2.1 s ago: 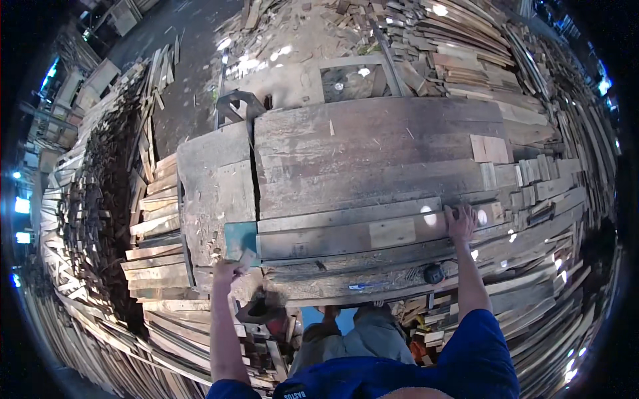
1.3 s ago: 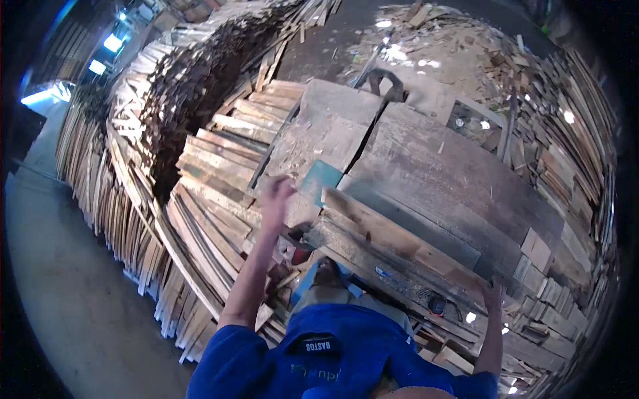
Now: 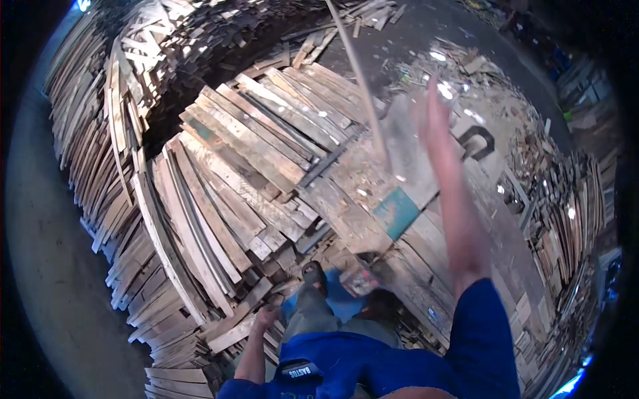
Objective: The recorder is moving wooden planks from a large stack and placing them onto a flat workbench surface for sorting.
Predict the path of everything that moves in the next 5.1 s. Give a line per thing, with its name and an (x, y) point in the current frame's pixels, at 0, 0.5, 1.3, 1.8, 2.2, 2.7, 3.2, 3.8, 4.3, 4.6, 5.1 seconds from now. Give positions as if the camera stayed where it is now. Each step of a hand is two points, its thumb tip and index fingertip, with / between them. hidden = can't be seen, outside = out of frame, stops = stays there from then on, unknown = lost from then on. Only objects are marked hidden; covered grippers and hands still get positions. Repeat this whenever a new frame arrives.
wooden plank with orange-stained end: (255, 135) (255, 135) (266, 159) (246, 154) (199, 147) (296, 177) (441, 267) (493, 288) (497, 302) (499, 305) (495, 307)
left hand: (280, 309)/(278, 312) (260, 281)/(259, 287) (287, 182)/(299, 190) (263, 181)/(274, 181) (206, 200)/(217, 199) (358, 213)/(363, 220) (473, 312)/(469, 311) (455, 267)/(438, 254) (464, 282)/(451, 269) (466, 294)/(454, 280) (463, 296)/(451, 283)
right hand: (433, 92)/(417, 96) (356, 245)/(363, 234) (371, 266)/(373, 268) (369, 263)/(372, 266) (362, 260)/(368, 264) (387, 224)/(390, 215) (424, 280)/(429, 258) (478, 306)/(475, 301) (480, 310)/(484, 306) (481, 318)/(484, 313) (478, 321)/(479, 316)

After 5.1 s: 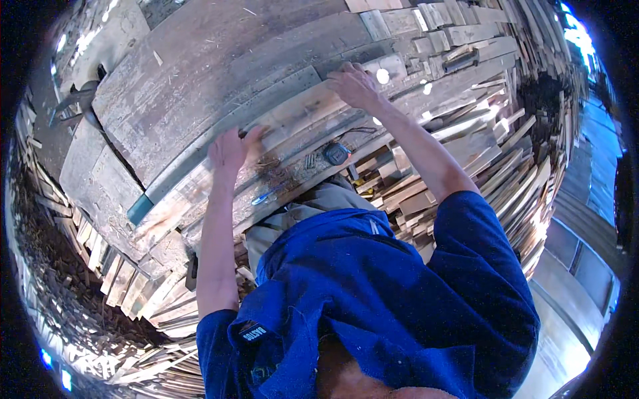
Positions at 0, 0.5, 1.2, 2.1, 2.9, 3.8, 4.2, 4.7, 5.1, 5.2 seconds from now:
wooden plank with orange-stained end: (275, 126) (235, 150) (279, 117) (273, 104) (272, 115) (248, 133) (247, 134) (247, 129) (247, 123) (244, 123)
left hand: (262, 128)/(240, 136) (269, 129)/(239, 120) (248, 139)/(228, 133) (257, 99)/(236, 105) (251, 132)/(228, 134) (264, 121)/(235, 113) (269, 122)/(239, 113) (267, 121)/(238, 111) stops
right hand: (335, 86)/(331, 78) (347, 77)/(344, 70) (286, 107)/(305, 88) (372, 38)/(372, 35) (297, 94)/(307, 65) (334, 76)/(344, 56) (313, 89)/(322, 67) (310, 83)/(323, 65) (313, 79)/(328, 61) (311, 79)/(328, 60)

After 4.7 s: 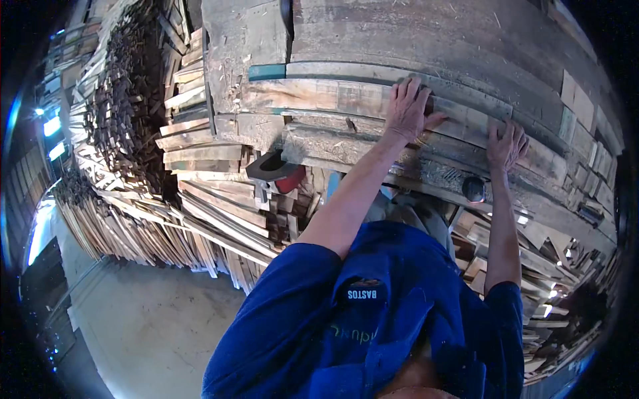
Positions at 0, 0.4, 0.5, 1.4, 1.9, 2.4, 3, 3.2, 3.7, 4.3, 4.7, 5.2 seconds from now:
wooden plank with orange-stained end: (419, 110) (424, 105) (422, 103) (449, 110) (439, 104) (431, 100) (425, 124) (430, 122) (441, 124) (429, 109) (415, 144) (132, 84)
orange-stained wood offcut: hidden hidden hidden (262, 97) (262, 97) (262, 97) (237, 118) (256, 205) hidden hidden hidden hidden
sliding wooden saw tabletop: (429, 55) (439, 49) (440, 47) (460, 45) (447, 43) (434, 47) (426, 52) stops
left hand: (446, 118)/(429, 88) (448, 118)/(432, 88) (447, 117)/(432, 86) (448, 116)/(431, 83) (448, 115)/(430, 84) (314, 66)/(294, 66) (225, 121)/(229, 123) (248, 174)/(253, 172) unknown
right hand: (492, 123)/(508, 118) (496, 121)/(515, 119) (495, 120)/(515, 118) (499, 115)/(523, 115) (494, 114)/(519, 114) (502, 120)/(516, 119) (489, 129)/(501, 127) (485, 126)/(497, 126) (486, 131)/(501, 126) (501, 128)/(510, 118) (499, 196)/(506, 191) (108, 37)/(118, 12)

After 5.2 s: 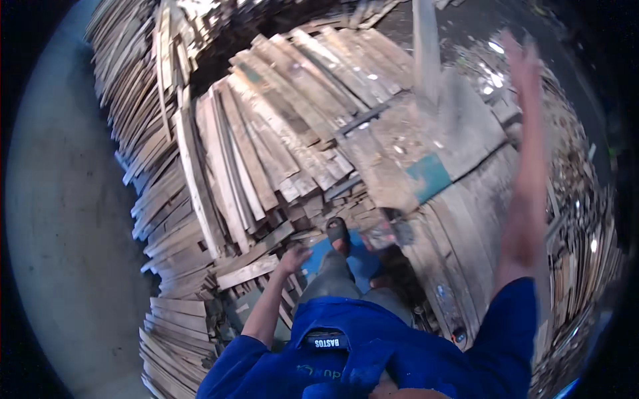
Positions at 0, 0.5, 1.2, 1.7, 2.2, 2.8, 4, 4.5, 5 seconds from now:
yellowish wooden plank: (288, 97) (288, 97) (304, 117) (265, 105) (322, 126) (478, 291) (508, 276) (500, 267) (489, 274)
sliding wooden saw tabletop: (484, 244) (484, 244) (484, 244) (484, 244) (484, 244) (484, 244) (484, 244) (484, 244) (507, 238)
left hand: (311, 255)/(309, 253) (282, 234)/(282, 230) (325, 139)/(327, 147) (284, 163)/(289, 167) (400, 234)/(408, 240) (447, 231)/(434, 213) (481, 280)/(485, 262) (483, 284)/(488, 265) (486, 283)/(494, 264)
right hand: (509, 46)/(516, 44) (377, 216)/(383, 199) (384, 216)/(388, 213) (379, 213)/(384, 214) (377, 178)/(388, 181) (490, 302)/(488, 305) (491, 313)/(499, 309) (487, 310)/(495, 312) (494, 308)/(501, 309)

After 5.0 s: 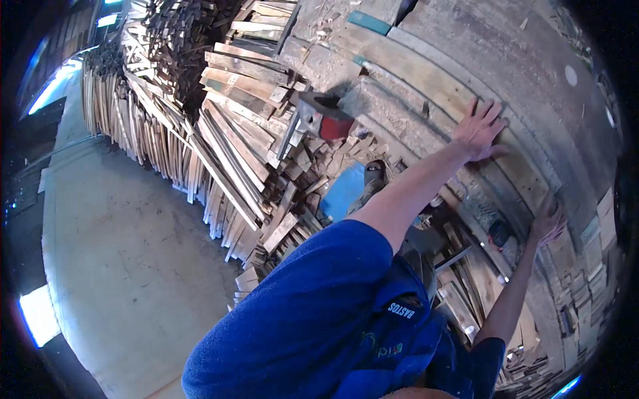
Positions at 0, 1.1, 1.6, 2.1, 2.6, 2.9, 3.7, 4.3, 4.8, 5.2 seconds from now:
yellowish wooden plank: (469, 120) (504, 128) (491, 146) (487, 141) (475, 165) (476, 160) (422, 138) hidden hidden hidden
yellowish wood offcut: hidden hidden (348, 63) (341, 59) (333, 56) outside hidden hidden hidden hidden
sliding wooden saw tabletop: (519, 85) (546, 115) (524, 116) (510, 96) (509, 102) stops
left hand: (507, 153)/(506, 120) (519, 152)/(519, 115) (500, 159)/(500, 125) (388, 40)/(364, 31) (320, 47)/(319, 59) outside (263, 199)/(259, 201) (276, 180)/(281, 183) (294, 136)/(296, 136) (299, 72)/(306, 75)
right hand: (549, 198)/(561, 200) (567, 194)/(581, 193) (547, 201)/(561, 205) (550, 202)/(560, 205) (534, 212)/(542, 216) (531, 204)/(546, 210) (478, 257)/(481, 256) outside (306, 118)/(315, 114) (308, 121)/(312, 118)

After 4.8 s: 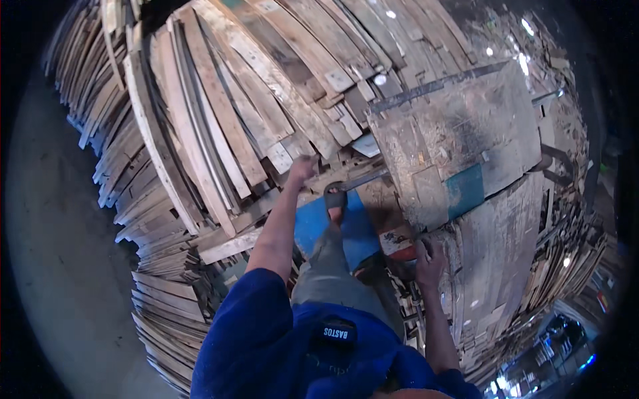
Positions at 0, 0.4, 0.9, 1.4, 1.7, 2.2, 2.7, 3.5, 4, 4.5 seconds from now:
wide weathered brown plank: (303, 42) (303, 42) (313, 41) (275, 87) (334, 129) (361, 125) (520, 73) (455, 272) (455, 258) (450, 269)
left hand: (319, 165)/(316, 161) (368, 92)/(369, 99) (349, 76)/(350, 82) (292, 205)/(303, 206) (377, 276)/(378, 272) (325, 122)/(335, 122) (589, 255)/(580, 230) (490, 295)/(487, 280) (486, 281)/(481, 265) (480, 278)/(477, 261)
right hand: (420, 245)/(424, 240) (425, 257)/(428, 254) (424, 256)/(428, 256) (415, 236)/(422, 231) (362, 187)/(363, 188) (413, 234)/(409, 234) (454, 305)/(463, 287) (472, 325)/(470, 314) (455, 336)/(454, 329) (474, 319)/(473, 315)

